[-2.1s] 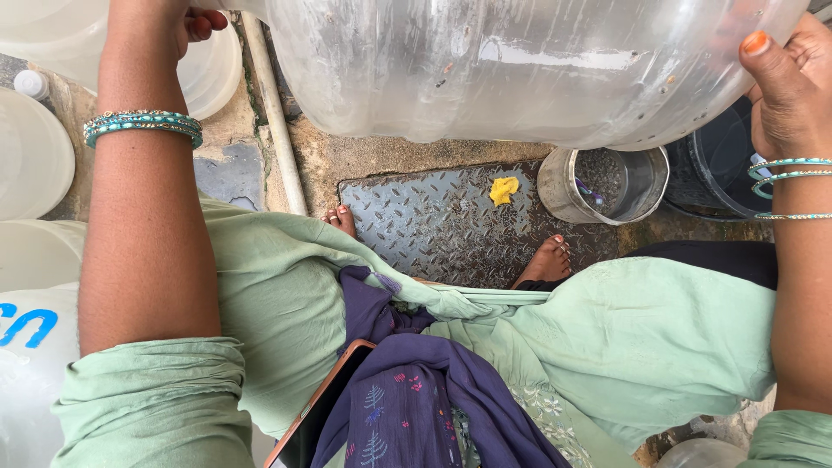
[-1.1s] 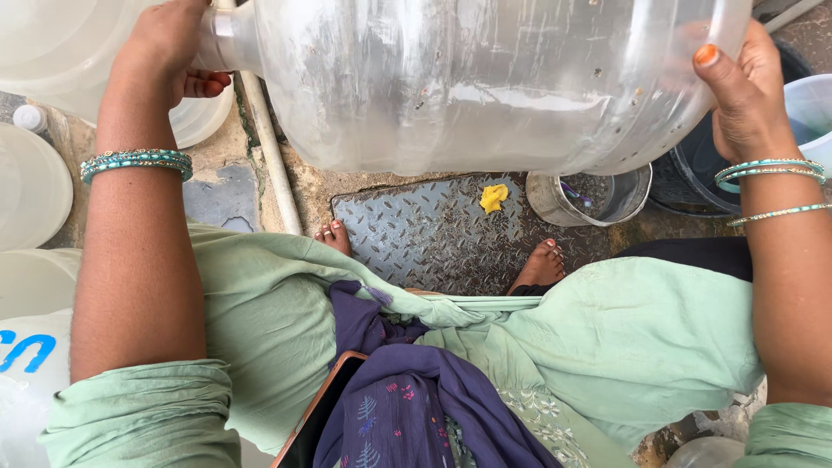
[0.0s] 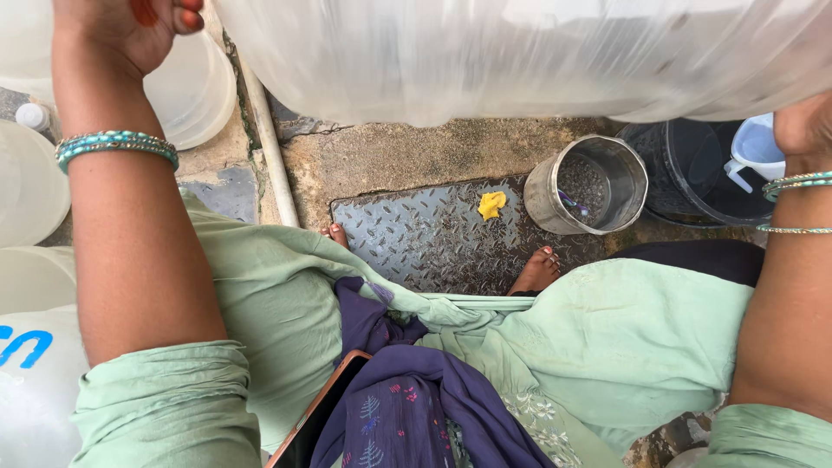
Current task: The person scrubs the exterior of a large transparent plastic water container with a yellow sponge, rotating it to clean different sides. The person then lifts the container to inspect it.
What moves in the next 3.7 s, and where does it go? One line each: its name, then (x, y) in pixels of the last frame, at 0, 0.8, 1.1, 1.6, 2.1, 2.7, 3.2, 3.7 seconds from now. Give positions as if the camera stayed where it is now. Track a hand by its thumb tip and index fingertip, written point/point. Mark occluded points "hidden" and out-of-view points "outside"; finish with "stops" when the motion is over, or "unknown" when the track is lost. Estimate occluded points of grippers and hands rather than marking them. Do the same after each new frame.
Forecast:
large transparent plastic water container: (520, 39) (511, 53) (493, 54) (486, 59) (515, 51) (497, 45) (491, 65) (505, 61)
left hand: outside outside/(212, 12) outside outside outside outside outside outside/(210, 14)
right hand: (790, 66)/(785, 10) (774, 66)/(744, 3) (760, 76)/(719, 19) (767, 68)/(705, 26) (816, 74)/(792, 8) (777, 86)/(767, 26) (736, 78)/(714, 29) (729, 68)/(743, 19)

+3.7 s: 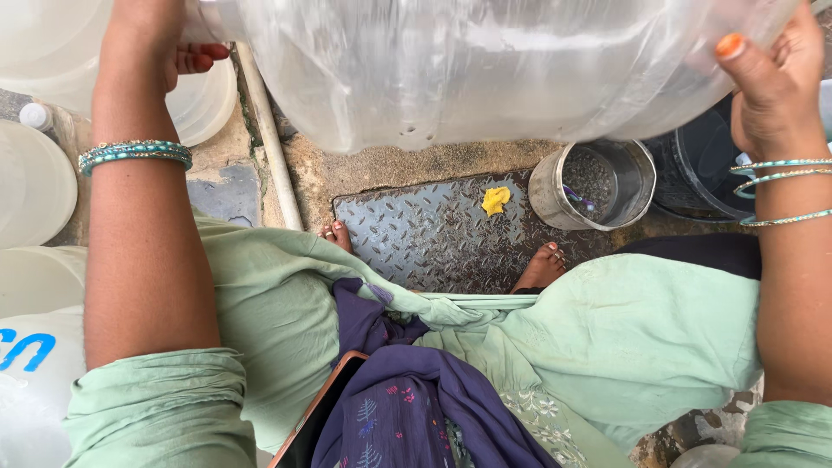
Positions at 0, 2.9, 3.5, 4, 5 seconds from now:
large transparent plastic water container: (501, 52) (484, 62) (490, 65) stops
left hand: outside/(199, 9) outside outside/(211, 37) outside/(217, 42) outside/(170, 9)
right hand: (733, 55)/(749, 4) (675, 70)/(680, 20) (697, 55)/(689, 25) (704, 50)/(703, 15) (729, 72)/(711, 9)

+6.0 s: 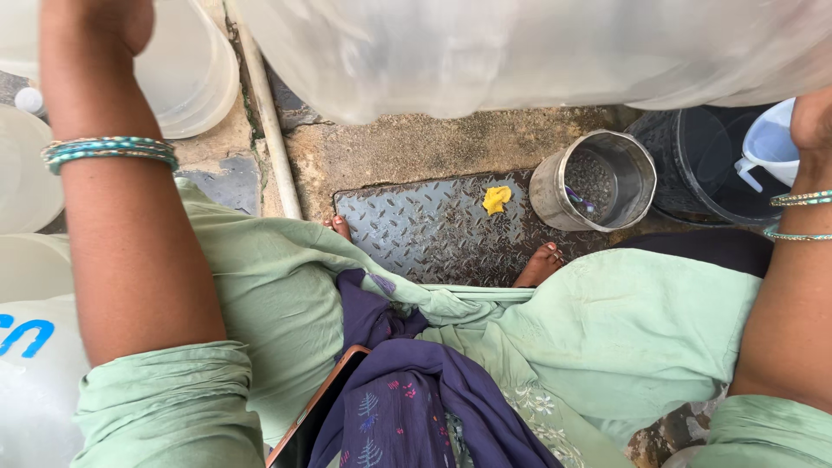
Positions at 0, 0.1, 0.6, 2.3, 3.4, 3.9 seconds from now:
large transparent plastic water container: (533, 36) (542, 44) (535, 34) (508, 51) (537, 34) (531, 23)
right hand: (807, 70)/outside (789, 55)/outside (807, 79)/(813, 9) (720, 97)/(757, 33) (806, 105)/(821, 11) (824, 101)/outside

